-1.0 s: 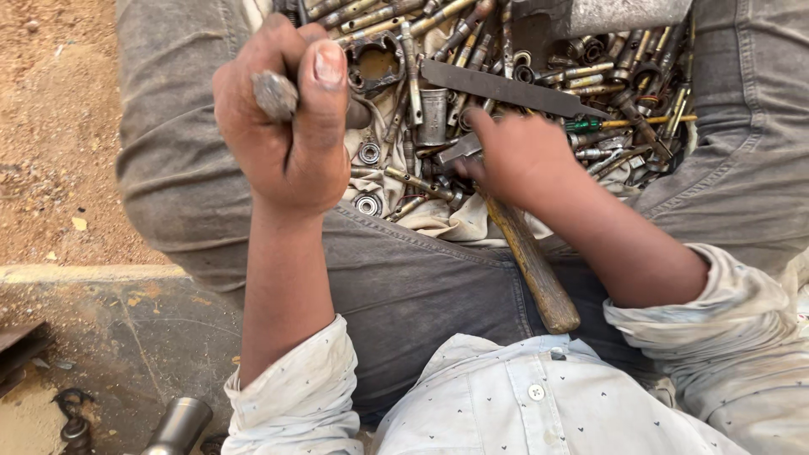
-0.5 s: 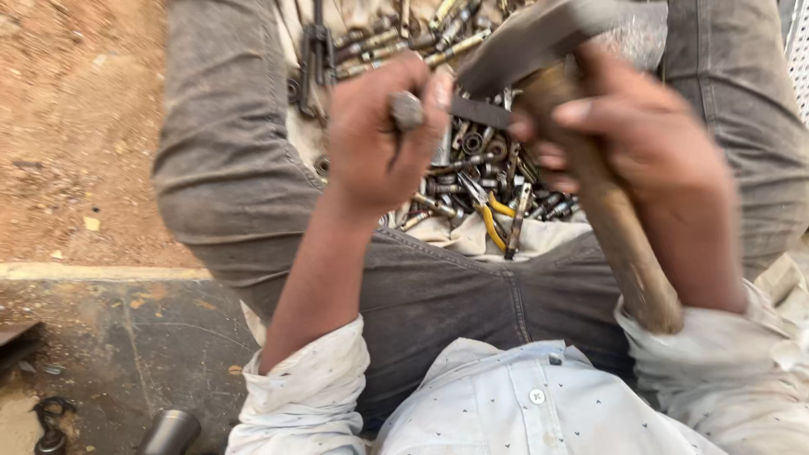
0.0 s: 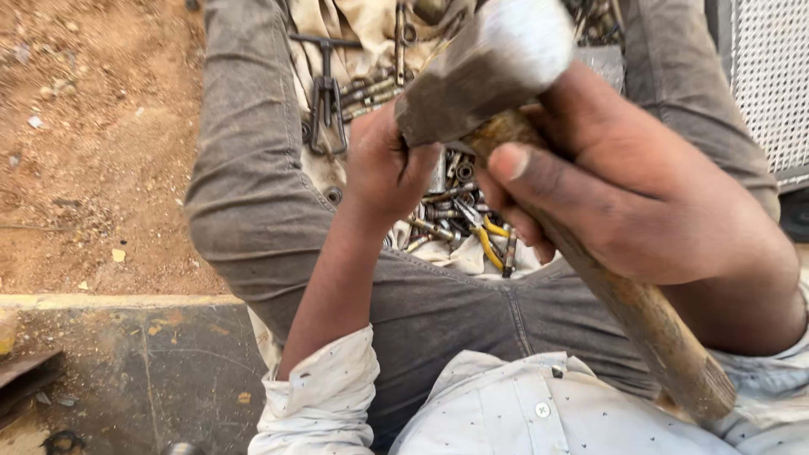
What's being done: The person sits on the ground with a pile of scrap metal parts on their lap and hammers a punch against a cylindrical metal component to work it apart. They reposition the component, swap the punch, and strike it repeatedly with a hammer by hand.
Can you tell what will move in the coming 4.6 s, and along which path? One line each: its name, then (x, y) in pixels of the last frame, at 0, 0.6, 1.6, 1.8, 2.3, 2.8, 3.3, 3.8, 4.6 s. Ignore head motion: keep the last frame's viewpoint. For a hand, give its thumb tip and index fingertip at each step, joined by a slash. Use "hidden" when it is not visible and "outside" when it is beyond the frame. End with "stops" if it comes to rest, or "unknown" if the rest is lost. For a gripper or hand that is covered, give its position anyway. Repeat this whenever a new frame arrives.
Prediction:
wooden-handled hammer: (556, 202) (578, 211) (587, 219) (562, 219) (581, 219) (630, 212) (595, 212) (580, 227) (587, 198)
steel punch: (413, 132) (424, 130) (429, 138) (429, 137) (430, 135) (430, 132) hidden hidden (426, 132)
left hand: (444, 120)/(439, 124) (453, 117)/(453, 116) (455, 124)/(448, 125) (448, 123)/(441, 126) (448, 116)/(431, 128) (463, 130)/(457, 110) (463, 130)/(452, 123) (467, 117)/(449, 120) (445, 122)/(425, 138)
right hand: (513, 169)/(476, 94) (524, 180)/(499, 121) (564, 175)/(522, 106) (545, 177)/(512, 142) (542, 168)/(496, 100) (593, 160)/(539, 65) (539, 193)/(530, 129) (564, 192)/(529, 171) (568, 160)/(535, 143)

